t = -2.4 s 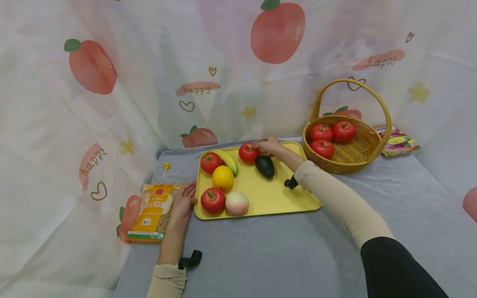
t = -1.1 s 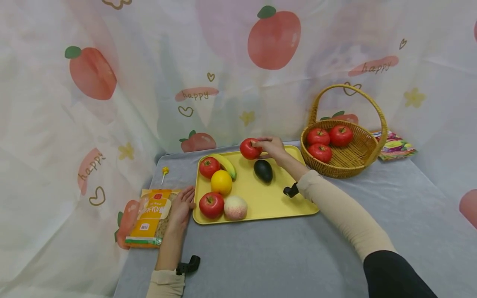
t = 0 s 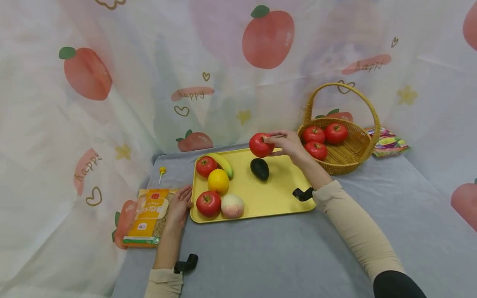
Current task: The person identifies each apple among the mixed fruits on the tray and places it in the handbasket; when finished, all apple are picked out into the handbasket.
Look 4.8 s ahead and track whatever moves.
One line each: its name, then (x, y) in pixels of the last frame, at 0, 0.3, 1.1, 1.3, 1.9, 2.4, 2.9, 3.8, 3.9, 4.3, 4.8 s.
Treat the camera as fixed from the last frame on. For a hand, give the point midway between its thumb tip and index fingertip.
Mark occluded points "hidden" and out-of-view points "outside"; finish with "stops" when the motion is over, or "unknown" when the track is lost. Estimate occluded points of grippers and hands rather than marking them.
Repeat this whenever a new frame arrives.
red apple: (261, 145) (273, 143) (308, 137) (315, 139) (331, 142) (337, 149) (337, 152) (332, 155) (331, 154) (328, 155) (325, 155)
right hand: (274, 138) (287, 136) (322, 130) (329, 131) (342, 134) (347, 139) (346, 143) (339, 148) (337, 148) (333, 147) (331, 149)

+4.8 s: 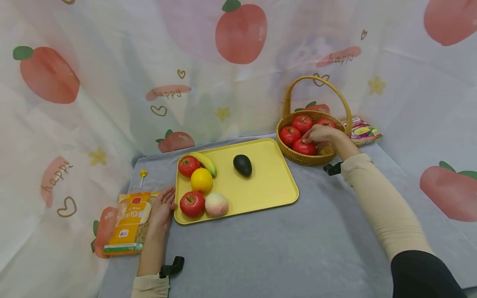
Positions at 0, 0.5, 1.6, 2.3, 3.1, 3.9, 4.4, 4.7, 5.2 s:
red apple: (192, 204) (192, 204) (192, 204) (192, 204) (191, 205) (190, 208) (190, 202) (190, 197) (194, 189)
right hand: (310, 141) (307, 129) (240, 153) (208, 185) (199, 198) (199, 199) (200, 193) (200, 189) (205, 180)

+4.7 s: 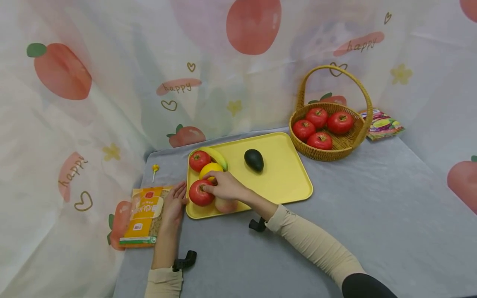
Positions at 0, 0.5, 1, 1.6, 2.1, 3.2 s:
red apple: (201, 192) (206, 184) (215, 176) (238, 164) (268, 150) (320, 124)
right hand: (212, 184) (216, 175) (226, 169) (250, 156) (280, 143) (331, 116)

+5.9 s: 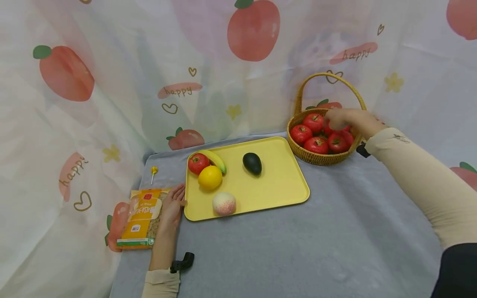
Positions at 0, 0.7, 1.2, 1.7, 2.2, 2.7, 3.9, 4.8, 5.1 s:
red apple: (198, 164) (198, 164) (198, 164) (198, 164) (198, 164) (198, 164) (198, 164) (201, 155) (206, 151)
right hand: (338, 127) (308, 131) (274, 136) (245, 138) (225, 146) (219, 147) (205, 155) (209, 147) (214, 142)

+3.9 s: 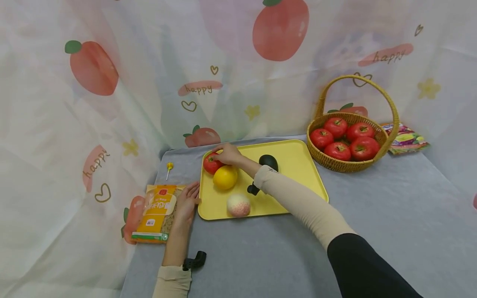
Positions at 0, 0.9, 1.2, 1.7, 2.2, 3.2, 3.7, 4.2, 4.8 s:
red apple: (213, 163) (217, 155) (223, 150) (231, 146) (246, 139) (282, 131) (304, 128) (327, 127) (340, 128)
right hand: (221, 155) (226, 147) (231, 142) (240, 138) (256, 131) (294, 123) (316, 120) (339, 118) (353, 119)

